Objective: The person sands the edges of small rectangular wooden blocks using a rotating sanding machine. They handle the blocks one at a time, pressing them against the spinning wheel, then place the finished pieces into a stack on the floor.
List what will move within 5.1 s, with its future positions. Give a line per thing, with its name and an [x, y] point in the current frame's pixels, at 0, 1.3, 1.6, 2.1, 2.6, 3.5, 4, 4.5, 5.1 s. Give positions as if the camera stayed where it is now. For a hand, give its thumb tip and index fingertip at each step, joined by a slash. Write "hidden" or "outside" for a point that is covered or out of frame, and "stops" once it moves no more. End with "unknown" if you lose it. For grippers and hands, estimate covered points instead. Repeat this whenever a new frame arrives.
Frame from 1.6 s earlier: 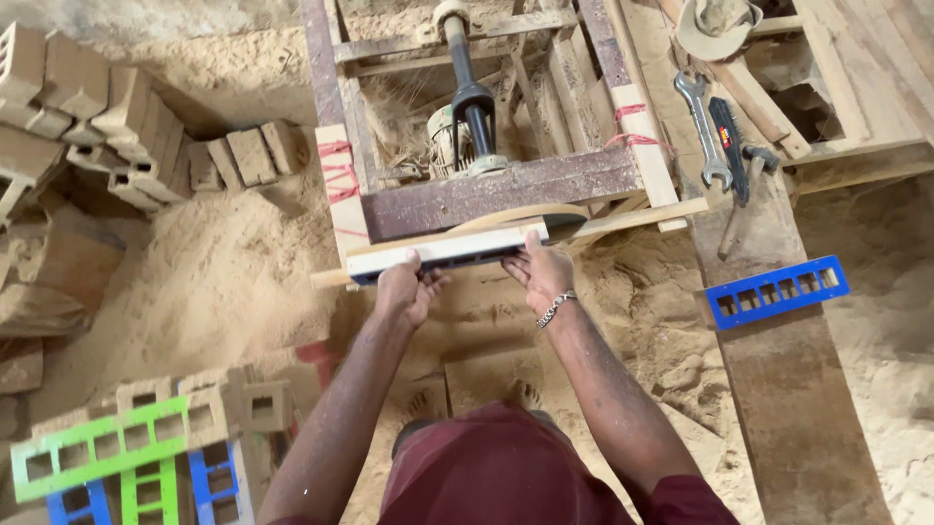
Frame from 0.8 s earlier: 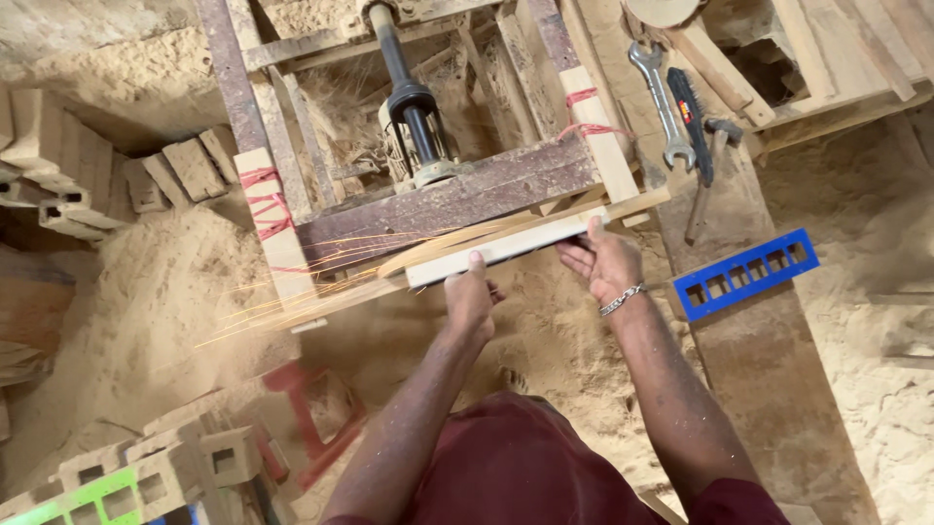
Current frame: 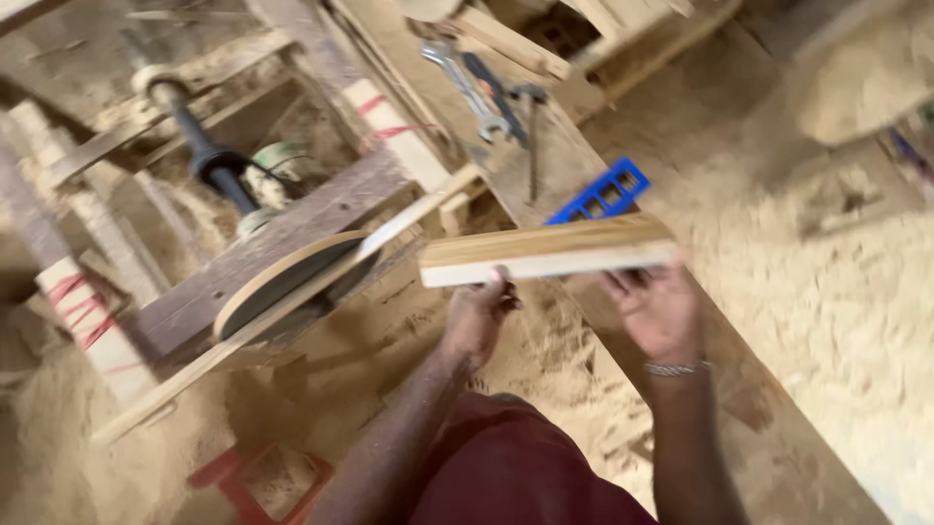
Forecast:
blue-faced wooden block with square holes: [547, 252] [618, 253] [647, 220] stops
green-faced wooden block with square holes: outside outside outside outside outside [361, 472] [344, 448] [228, 365] [273, 327]
left hand: [496, 269]/[508, 272] [541, 265]/[521, 253] [509, 312]/[498, 311] [160, 489]/[113, 505] outside [443, 411]/[407, 426] [325, 469]/[322, 458] [213, 388]/[227, 393] [263, 368]/[275, 365]
right hand: [684, 251]/[642, 238] [568, 315]/[584, 292] [554, 312]/[569, 284] [510, 401]/[520, 388] [463, 370]/[465, 358] [427, 422]/[418, 417] [458, 387]/[436, 368] [336, 285]/[338, 312] [369, 251]/[369, 274]

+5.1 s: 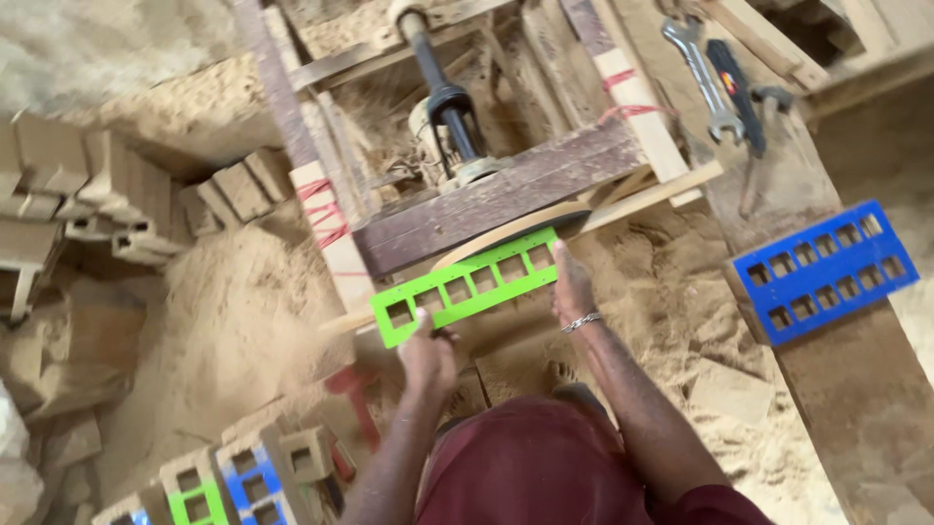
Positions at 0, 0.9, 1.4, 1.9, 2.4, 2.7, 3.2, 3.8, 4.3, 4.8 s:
green-faced wooden block with square holes: [468, 284] [631, 284] [556, 347] [456, 304] [517, 268] [568, 251] [643, 231] [688, 394] [600, 401] [625, 395]
left hand: [421, 313]/[429, 314] [559, 314]/[566, 312] [476, 359]/[474, 348] [406, 322]/[415, 324] [469, 299]/[472, 296] [515, 281]/[519, 281] [583, 250]/[590, 259] [579, 406]/[558, 356] [515, 399]/[468, 379] [588, 378]/[574, 343]
right hand: [560, 242]/[546, 262] [739, 252]/[697, 253] [660, 315]/[626, 314] [544, 263]/[535, 284] [606, 236]/[590, 253] [653, 215]/[635, 220] [725, 195]/[703, 211] [791, 383]/[744, 314] [615, 404]/[633, 356] [621, 355]/[627, 310]

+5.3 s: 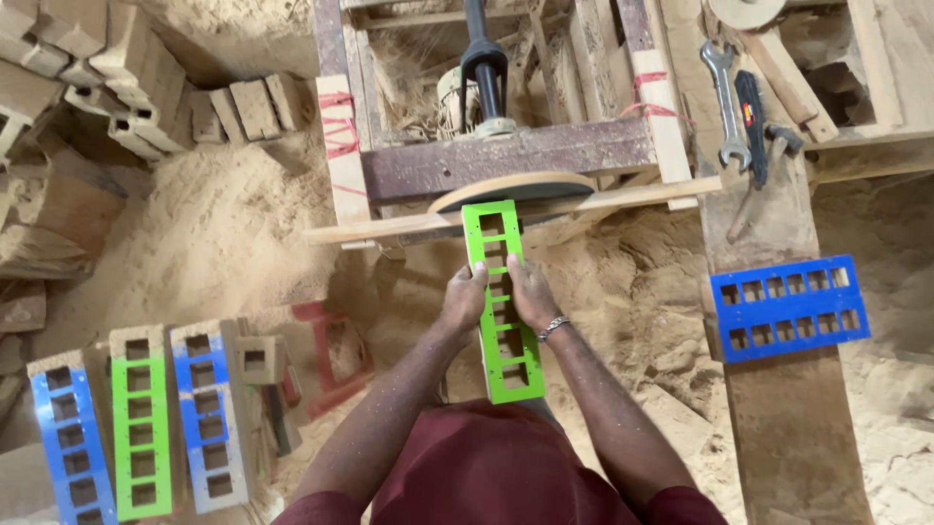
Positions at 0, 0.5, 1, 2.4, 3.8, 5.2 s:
green-faced wooden block with square holes: [502, 300] [528, 295] [582, 289] [517, 296] [509, 327] [405, 225]
left hand: [480, 263]/[496, 264] [509, 255]/[516, 255] [562, 251]/[568, 253] [496, 259]/[503, 260] [467, 337]/[460, 309] [349, 236]/[363, 240]
right hand: [512, 255]/[496, 260] [541, 249]/[525, 255] [596, 245]/[574, 261] [529, 249]/[512, 265] [565, 340]/[582, 279] [501, 208]/[483, 235]

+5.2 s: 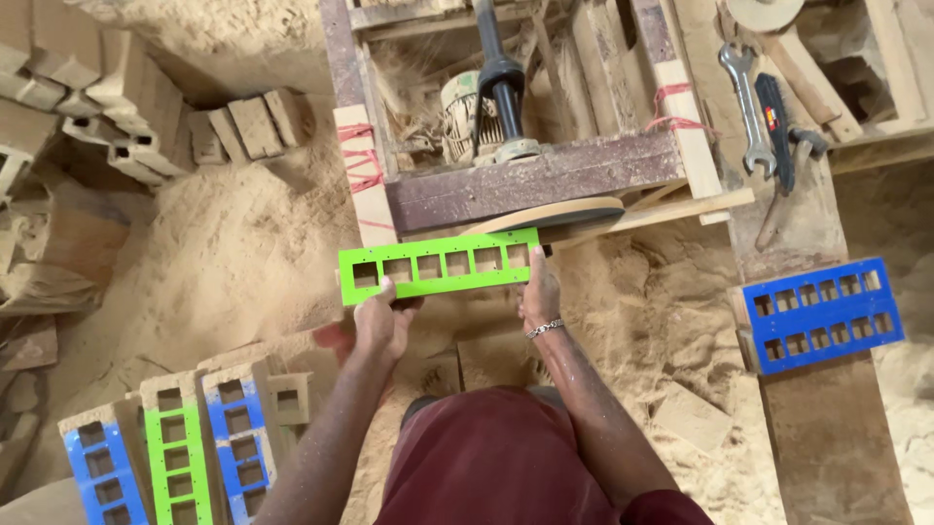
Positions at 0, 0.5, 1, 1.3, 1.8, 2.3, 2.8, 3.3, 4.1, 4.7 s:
green-faced wooden block with square holes: [441, 265] [498, 271] [535, 258] [555, 255] [590, 251] [663, 289] [623, 378] [617, 385] [647, 364] [661, 413]
left hand: [386, 279]/[397, 281] [449, 285]/[451, 278] [485, 274]/[489, 277] [506, 272]/[504, 278] [541, 269]/[543, 282] [598, 314]/[593, 299] [552, 403]/[534, 363] [535, 419]/[522, 362] [563, 401]/[555, 359] [570, 449]/[564, 400]
right hand: [539, 246]/[520, 272] [600, 252]/[583, 276] [635, 240]/[615, 263] [657, 235]/[636, 261] [692, 232]/[668, 254] [783, 295]/[734, 285] [757, 417]/[715, 341] [734, 426]/[708, 348] [777, 390]/[738, 338] [778, 438]/[742, 384]

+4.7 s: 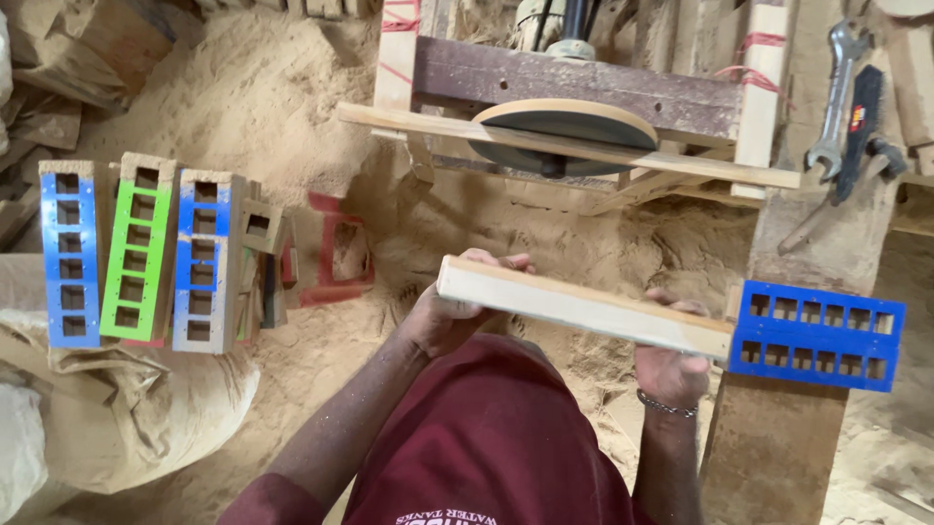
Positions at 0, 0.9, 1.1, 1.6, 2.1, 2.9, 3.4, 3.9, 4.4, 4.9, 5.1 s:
green-faced wooden block with square holes: [584, 309] [485, 274] [475, 276] [489, 282] [494, 183] [498, 172] [534, 174] [584, 188] [633, 193] [630, 261] [593, 287]
left hand: [479, 309]/[491, 269] [402, 226]/[421, 218] [391, 225]/[418, 214] [393, 255]/[412, 231] [428, 185]/[429, 175] [442, 169]/[440, 162] [482, 173]/[474, 167] [530, 186]/[522, 200] [585, 193]/[578, 205] [537, 273]/[546, 244] [497, 275]/[502, 240]
right hand: [695, 366]/[679, 314] [568, 354]/[553, 326] [559, 367]/[552, 332] [573, 360]/[579, 324] [597, 198]/[571, 218] [598, 177]/[589, 180] [638, 178]/[616, 183] [690, 192]/[670, 194] [740, 201]/[719, 207] [722, 311]/[709, 270] [688, 325]/[702, 287]

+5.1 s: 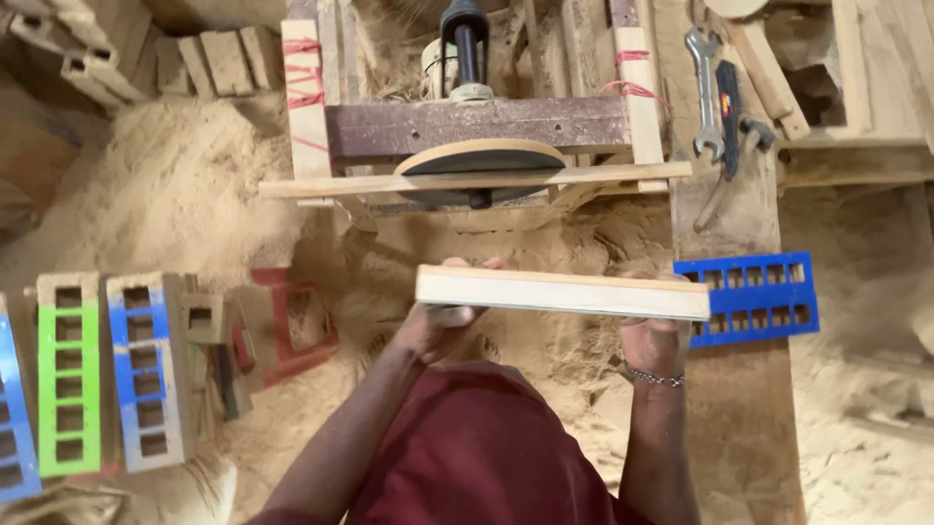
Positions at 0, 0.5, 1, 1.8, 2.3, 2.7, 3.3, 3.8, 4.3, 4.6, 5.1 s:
green-faced wooden block with square holes: [562, 293] [539, 294] [504, 283] [508, 263] [548, 259] [573, 267] [551, 301] [512, 295] [441, 294] [468, 292] [451, 235]
left hand: [472, 299]/[470, 264] [503, 327]/[497, 279] [483, 256]/[496, 252] [493, 231]/[502, 229] [534, 233]/[538, 232] [572, 254]/[566, 233] [523, 333]/[520, 281] [488, 301]/[484, 290] [361, 305]/[388, 291] [378, 301]/[404, 288] [399, 257]/[415, 254]
right hand: [653, 311]/[658, 274] [536, 307]/[565, 265] [524, 239]/[498, 244] [522, 213]/[504, 225] [564, 211]/[543, 228] [595, 229]/[578, 250] [561, 322]/[565, 286] [492, 294]/[512, 260] [491, 373]/[508, 361] [514, 347]/[530, 331] [554, 255]/[531, 242]

